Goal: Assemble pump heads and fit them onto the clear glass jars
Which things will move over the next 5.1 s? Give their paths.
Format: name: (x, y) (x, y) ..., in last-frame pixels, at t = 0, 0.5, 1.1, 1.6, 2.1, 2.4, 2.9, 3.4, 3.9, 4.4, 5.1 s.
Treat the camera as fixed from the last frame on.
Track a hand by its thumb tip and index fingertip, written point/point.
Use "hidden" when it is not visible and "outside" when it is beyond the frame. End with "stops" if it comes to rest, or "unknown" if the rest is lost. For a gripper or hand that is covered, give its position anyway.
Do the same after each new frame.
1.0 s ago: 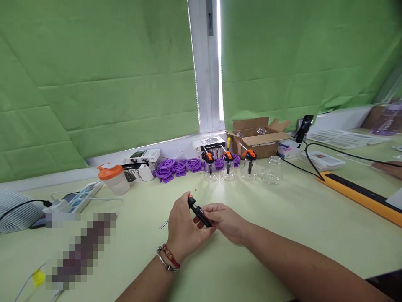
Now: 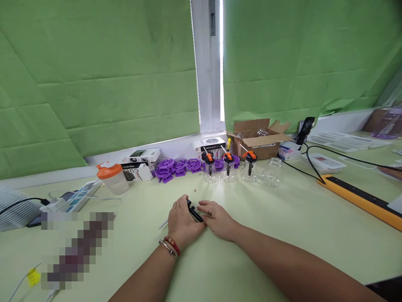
black pump cap with metal spout: (189, 203) (189, 205) (189, 204) (182, 202) (176, 200) (177, 199) (181, 204) (174, 203) stops
black pump tube: (197, 215) (197, 215) (197, 215) (191, 214) (187, 211) (191, 212) (201, 208) (208, 197) (207, 193) (211, 193) (208, 193)
left hand: (201, 218)/(189, 198) (203, 217)/(190, 199) (203, 218)/(190, 199) (198, 220)/(184, 197) (193, 216)/(178, 194) (195, 216)/(180, 193) (183, 205)/(184, 199) (180, 209)/(177, 200) (183, 210)/(178, 200) (199, 211)/(205, 204) (205, 212)/(202, 205)
right hand: (203, 216)/(194, 210) (204, 215)/(194, 213) (208, 214)/(197, 212) (209, 219)/(203, 219) (197, 204)/(196, 193) (194, 204)/(193, 211) (203, 211)/(203, 219) (211, 197)/(206, 194) (209, 192)/(208, 194) stops

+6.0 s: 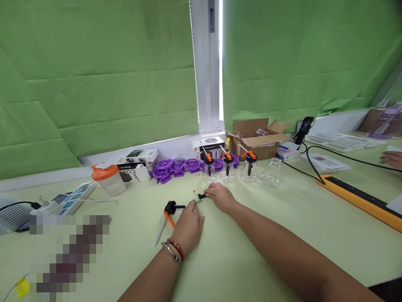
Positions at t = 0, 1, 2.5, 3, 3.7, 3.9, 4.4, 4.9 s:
small metal spring: (199, 201) (204, 190) (202, 190) (202, 189) (202, 188) (203, 188) (204, 188) hidden
left hand: (202, 217)/(199, 207) (201, 227)/(200, 219) (201, 228)/(200, 218) (201, 228)/(200, 216) (201, 228)/(200, 217) (201, 228)/(200, 217) (201, 228)/(200, 217) (201, 228)/(199, 214)
right hand: (207, 194)/(203, 194) (211, 188)/(210, 190) (208, 187)/(206, 189) (209, 190)/(204, 191) (204, 189)/(199, 187) (205, 189)/(200, 186) (205, 188)/(204, 186) (206, 191)/(204, 192)

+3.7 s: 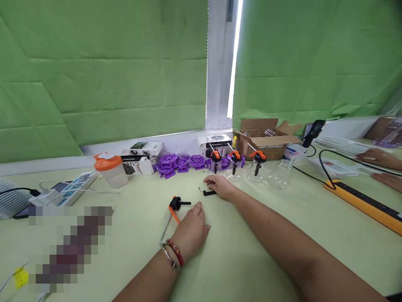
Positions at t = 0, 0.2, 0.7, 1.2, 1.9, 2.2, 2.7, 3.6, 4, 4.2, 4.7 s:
black pump cap with metal spout: (177, 203) (177, 203) (177, 203) (177, 203) (177, 203) (177, 203) (177, 203) (196, 201) (198, 203) (194, 203) (192, 202)
orange pump lever: (174, 215) (174, 215) (174, 215) (174, 215) (174, 215) (174, 215) (174, 215) (190, 201) (192, 200) (189, 199) (186, 200)
left hand: (208, 226)/(206, 214) (208, 225)/(206, 214) (208, 225)/(205, 214) (208, 225)/(205, 211) (207, 225)/(205, 212) (207, 225)/(205, 212) (201, 214)/(202, 207) (190, 207)/(194, 192) (195, 202)/(196, 190) (191, 202)/(195, 190) unknown
right hand: (210, 186)/(204, 183) (210, 186)/(205, 183) (211, 185)/(209, 183) (212, 189)/(209, 189) (208, 195)/(205, 189) (209, 195)/(207, 192) (209, 194)/(207, 191) (201, 205)/(199, 219) (200, 213)/(198, 218) (200, 216)/(193, 213) (199, 212)/(206, 220)

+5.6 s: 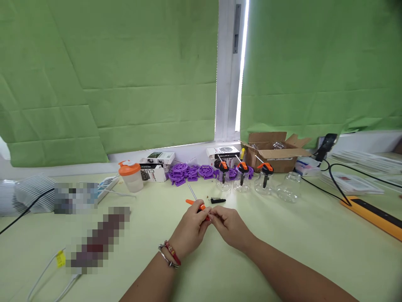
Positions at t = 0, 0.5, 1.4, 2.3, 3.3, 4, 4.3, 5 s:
black pump cap with metal spout: (202, 211) (177, 202) (187, 209) (158, 214) (151, 204) (150, 207) stops
orange pump lever: (194, 203) (173, 202) (200, 192) (180, 199) (182, 197) stops
black and orange pump head: (224, 168) (224, 168) (224, 168) (224, 168) (223, 166) (234, 163) (224, 205) (195, 208)
clear glass jar: (224, 183) (224, 183) (224, 183) (224, 183) (222, 182) (233, 177) (226, 212) (220, 212)
left hand: (208, 220)/(216, 215) (183, 200)/(180, 198) (188, 206)/(188, 202) (157, 197)/(156, 199) (151, 199)/(152, 200) (153, 199)/(153, 197) (209, 212)/(204, 197) (197, 201)/(196, 208)
right hand: (212, 215)/(214, 223) (204, 211)/(201, 212) (201, 200)/(206, 201) (196, 198)/(191, 199) (220, 170)/(227, 163) (226, 170)/(235, 165) (217, 213)/(223, 204) (225, 210)/(224, 202)

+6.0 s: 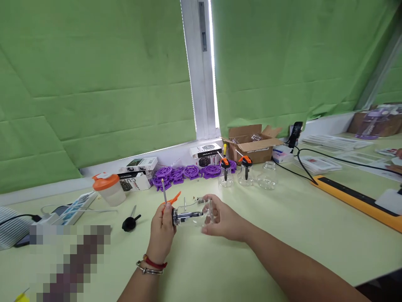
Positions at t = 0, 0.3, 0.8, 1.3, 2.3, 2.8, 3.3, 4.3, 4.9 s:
black and orange pump head: (173, 216) (175, 220) (176, 219) (165, 215) (178, 220) (183, 200) (185, 204) (185, 209) (186, 210)
clear glass jar: (199, 215) (199, 217) (202, 215) (233, 181) (254, 185) stops
left hand: (172, 203)/(176, 214) (173, 202)/(180, 217) (174, 204)/(178, 215) (163, 203)/(167, 214) (175, 206)/(178, 216) (194, 219)/(176, 195) (205, 231)/(182, 196) (202, 225)/(185, 204) (199, 224)/(184, 206)
right hand: (204, 228)/(202, 199) (212, 219)/(197, 219) (209, 226)/(202, 201) (232, 191)/(236, 173) (201, 222)/(203, 221) (198, 211)/(197, 225) (195, 217)/(197, 231) (195, 219)/(192, 220) (200, 220)/(191, 215)

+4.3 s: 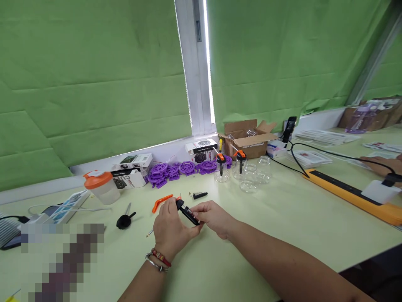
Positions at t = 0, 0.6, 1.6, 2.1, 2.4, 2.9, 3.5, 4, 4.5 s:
black and orange pump head: (180, 205) (181, 206) (181, 208) (180, 209) (180, 209) (171, 205) (163, 201) (170, 201) (171, 206)
left hand: (197, 220)/(180, 200) (194, 219)/(180, 202) (196, 219)/(180, 205) (196, 220)/(180, 209) (196, 220)/(180, 210) (187, 217)/(170, 203) (180, 217)/(163, 199) (187, 220)/(171, 197) (174, 209)/(169, 197)
right hand: (191, 214)/(188, 215) (196, 215)/(187, 210) (198, 216)/(188, 213) (198, 216)/(188, 214) (198, 218)/(188, 215) (199, 215)/(190, 216) (193, 215)/(191, 208) (183, 205)/(182, 214) (187, 215)/(187, 214)

